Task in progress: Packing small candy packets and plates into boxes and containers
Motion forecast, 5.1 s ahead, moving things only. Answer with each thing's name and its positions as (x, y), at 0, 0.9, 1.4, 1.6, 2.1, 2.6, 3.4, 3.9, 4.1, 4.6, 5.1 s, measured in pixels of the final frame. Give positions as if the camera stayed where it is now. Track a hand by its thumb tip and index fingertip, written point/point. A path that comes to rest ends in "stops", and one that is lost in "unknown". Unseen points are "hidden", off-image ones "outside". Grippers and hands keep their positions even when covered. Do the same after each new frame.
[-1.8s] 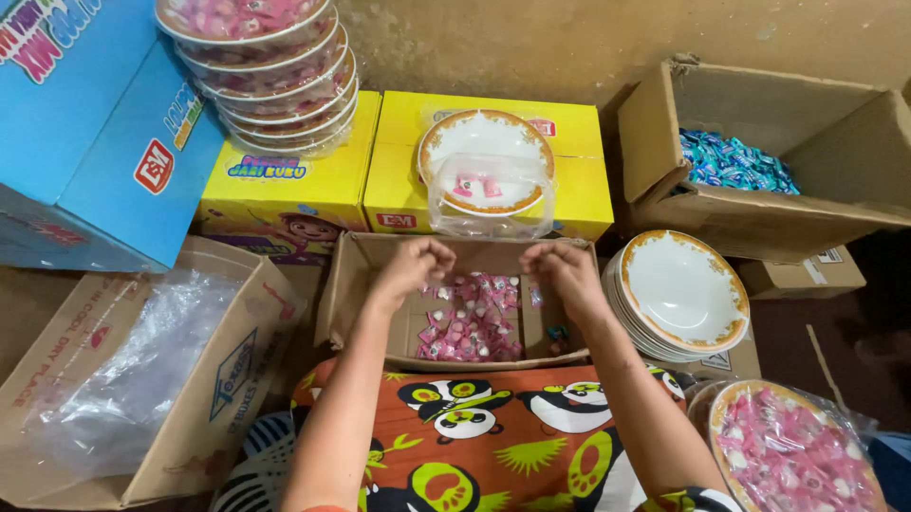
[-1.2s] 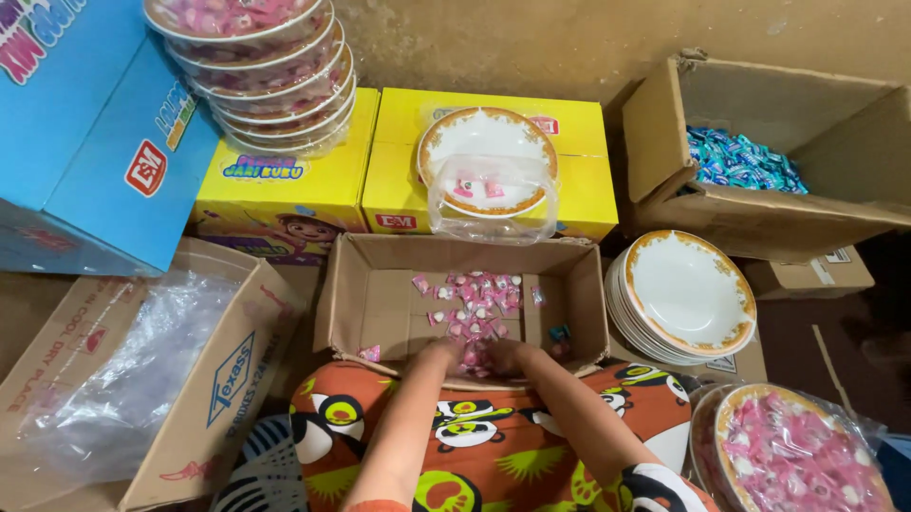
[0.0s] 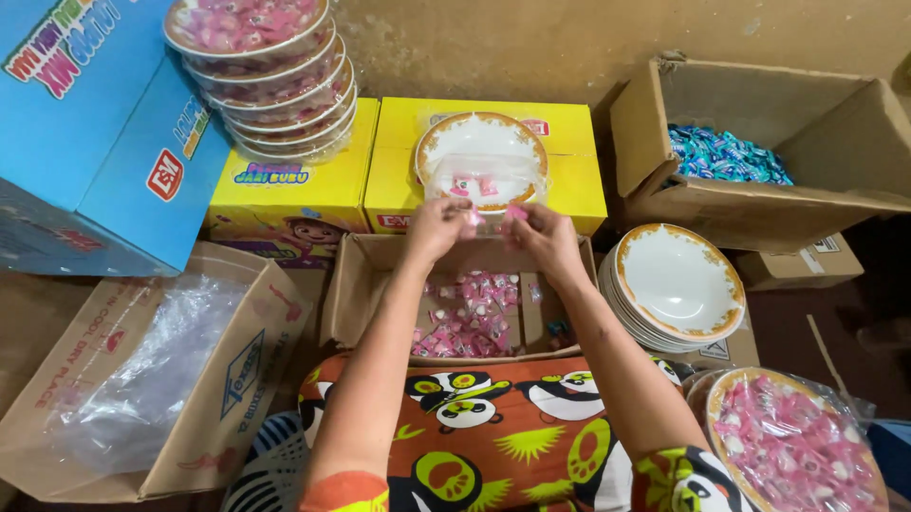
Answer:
pink candy packets: hidden hidden hidden (450, 304) (476, 170) hidden hidden hidden hidden hidden hidden
pink candy packets: hidden hidden hidden (508, 301) (505, 182) hidden hidden hidden hidden hidden hidden
pink candy packets: hidden hidden hidden hidden hidden hidden hidden (468, 271) (481, 179) hidden hidden
pink candy packets: hidden hidden hidden hidden hidden hidden hidden (522, 256) (507, 190) hidden hidden
left hand: (471, 222)/(476, 205) (462, 372)/(450, 351) (450, 352)/(444, 351) (456, 313)/(460, 297) (468, 161)/(459, 152) (450, 309)/(456, 296) (467, 380)/(455, 363) (470, 268)/(479, 249) (490, 176)/(474, 166) (446, 259)/(468, 253) (449, 342)/(462, 314)
right hand: (505, 225)/(503, 207) (485, 377)/(495, 348) (492, 347)/(498, 343) (499, 302)/(498, 293) (507, 163)/(516, 141) (500, 302)/(487, 299) (484, 366)/(495, 357) (528, 249)/(513, 234) (510, 176)/(514, 161) (476, 214)/(473, 178) (481, 350)/(481, 339)

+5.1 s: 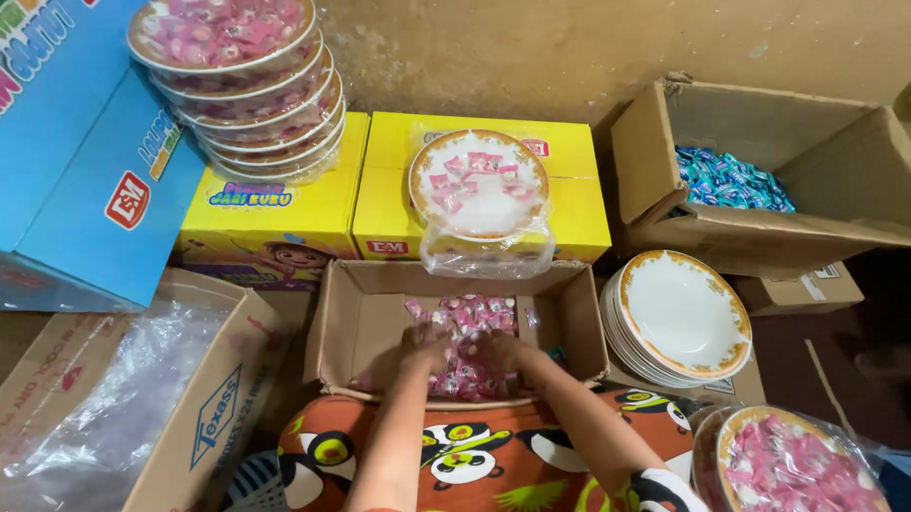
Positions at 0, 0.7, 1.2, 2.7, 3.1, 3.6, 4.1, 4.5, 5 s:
pink candy packets: hidden hidden hidden hidden (498, 333) (510, 213) hidden hidden hidden
left hand: (441, 363)/(455, 332) (441, 363)/(446, 358) (482, 208)/(468, 197) (442, 393)/(450, 383) (443, 337)/(450, 335) (465, 232)/(486, 206) (440, 382)/(441, 369) (445, 395)/(438, 382) (439, 355)/(448, 345)
right hand: (476, 375)/(475, 362) (489, 361)/(492, 343) (496, 211)/(507, 190) (490, 393)/(483, 366) (503, 323)/(500, 326) (516, 213)/(519, 186) (494, 370)/(476, 359) (482, 395)/(472, 372) (505, 360)/(498, 355)

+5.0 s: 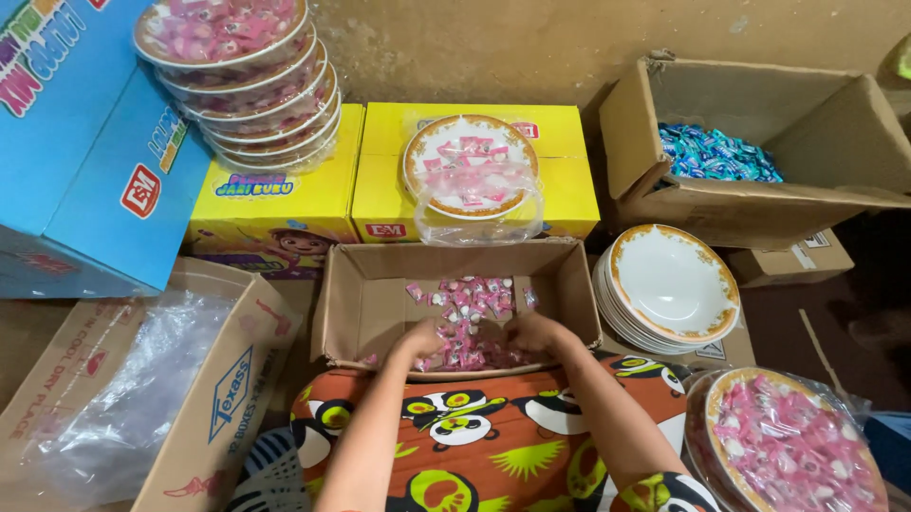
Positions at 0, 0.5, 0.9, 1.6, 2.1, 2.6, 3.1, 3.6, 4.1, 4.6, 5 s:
pink candy packets: hidden hidden hidden hidden hidden hidden hidden hidden (498, 312) (516, 272) (498, 201)
pink candy packets: hidden hidden hidden hidden hidden hidden hidden hidden (448, 307) (449, 292) (464, 215)
left hand: (443, 344)/(451, 335) (464, 206)/(467, 161) (449, 303)/(461, 290) (444, 376)/(440, 368) (440, 304)/(445, 289) (469, 189)/(471, 162) (454, 336)/(458, 316) (457, 367)/(450, 360) (448, 320)/(455, 312) (449, 309)/(460, 294) (474, 207)/(475, 206)
right hand: (507, 347)/(500, 342) (502, 192)/(510, 155) (507, 300)/(493, 300) (487, 384)/(484, 360) (515, 305)/(518, 300) (502, 175)/(517, 150) (487, 331)/(477, 327) (483, 376)/(481, 346) (498, 314)/(490, 305) (521, 268)/(513, 251) (505, 195)/(500, 171)

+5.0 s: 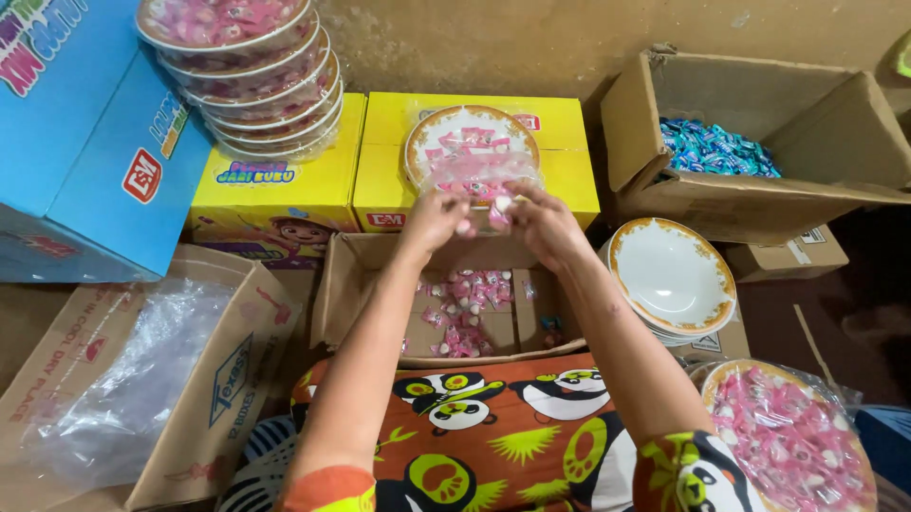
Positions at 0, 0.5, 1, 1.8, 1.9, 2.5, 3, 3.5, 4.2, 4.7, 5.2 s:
pink candy packets: hidden hidden hidden hidden hidden hidden hidden hidden (442, 311) (441, 291) (452, 182)
pink candy packets: hidden hidden hidden hidden hidden hidden hidden hidden (486, 312) (490, 277) (492, 185)
left hand: (474, 217)/(475, 215) (459, 191)/(465, 187) (421, 294)/(437, 286) (449, 344)/(448, 342) (447, 351)/(453, 331) (452, 266)/(461, 256) (457, 255)/(471, 241) (445, 370)/(448, 354) (448, 303)/(441, 289) (436, 277)/(434, 269) (466, 185)/(458, 183)
right hand: (507, 207)/(502, 180) (474, 221)/(468, 208) (497, 270)/(485, 278) (472, 361)/(485, 344) (469, 346)/(475, 327) (528, 264)/(511, 251) (532, 240)/(512, 233) (476, 359)/(480, 335) (485, 307)/(478, 295) (502, 278)/(485, 267) (499, 181)/(501, 169)

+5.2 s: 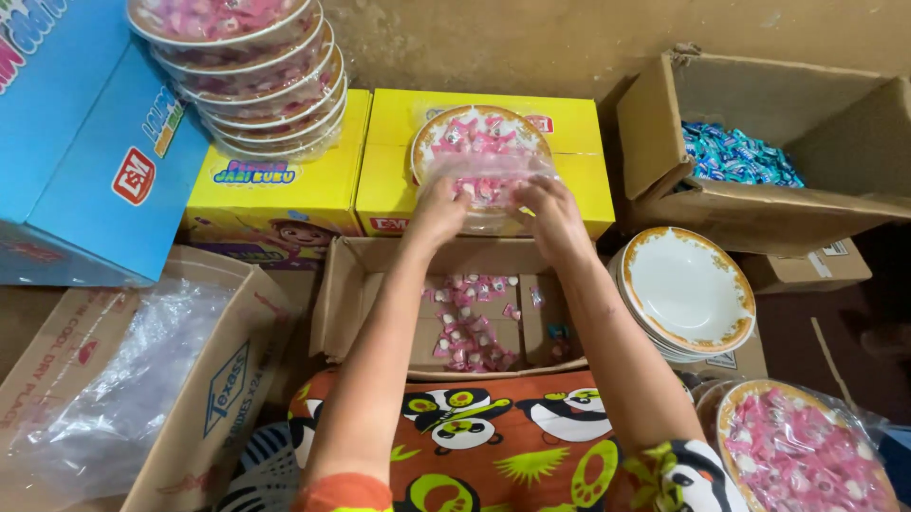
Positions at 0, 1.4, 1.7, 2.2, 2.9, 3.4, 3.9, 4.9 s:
pink candy packets: hidden (451, 291) (448, 291) (477, 179) hidden hidden hidden hidden
pink candy packets: hidden (498, 294) (494, 292) (513, 181) hidden hidden hidden hidden
pink candy packets: hidden hidden hidden hidden hidden (457, 353) (468, 247) hidden
pink candy packets: hidden hidden hidden hidden hidden (489, 351) (514, 241) hidden
left hand: (482, 193)/(472, 190) (447, 290)/(460, 279) (447, 287)/(459, 276) (474, 170)/(472, 184) (455, 373)/(447, 358) (452, 360)/(457, 364) (460, 254)/(471, 235) (452, 358)/(463, 334)
right hand: (517, 190)/(519, 176) (532, 270)/(499, 280) (518, 282)/(498, 281) (504, 185)/(515, 165) (476, 384)/(473, 364) (491, 343)/(486, 345) (542, 239)/(517, 228) (476, 367)/(469, 332)

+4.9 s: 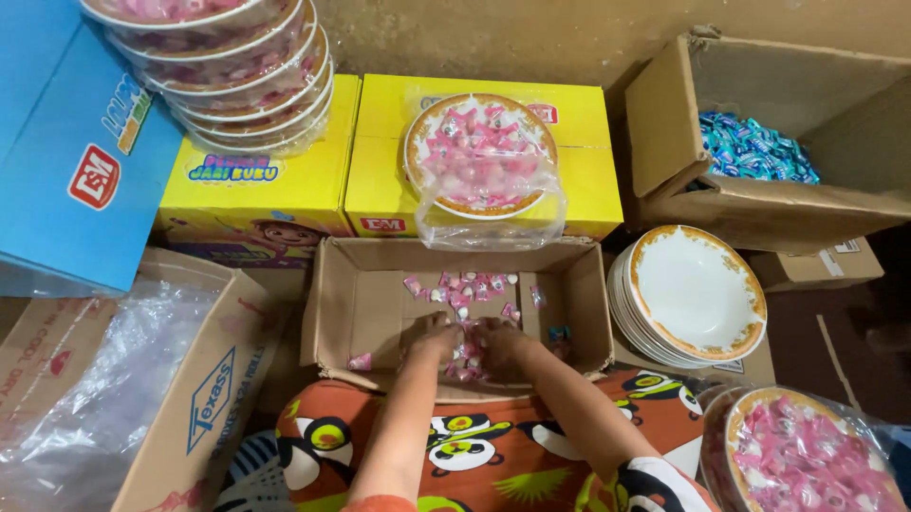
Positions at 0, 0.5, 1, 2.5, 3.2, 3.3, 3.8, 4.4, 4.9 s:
pink candy packets: hidden hidden hidden hidden (460, 247) (468, 189) hidden hidden hidden
pink candy packets: hidden hidden hidden hidden (532, 239) (518, 184) hidden hidden hidden
left hand: (453, 356)/(465, 331) (449, 369)/(446, 359) (441, 302)/(451, 285) (467, 367)/(449, 360) (457, 245)/(471, 221) (469, 199)/(474, 173) (426, 279)/(438, 270) (433, 306)/(433, 286) (449, 320)/(448, 325)
right hand: (479, 368)/(471, 331) (482, 380)/(484, 365) (496, 300)/(492, 301) (502, 372)/(489, 357) (543, 235)/(524, 212) (529, 181)/(532, 152) (520, 279)/(511, 270) (498, 322)/(498, 307) (503, 314)/(501, 317)

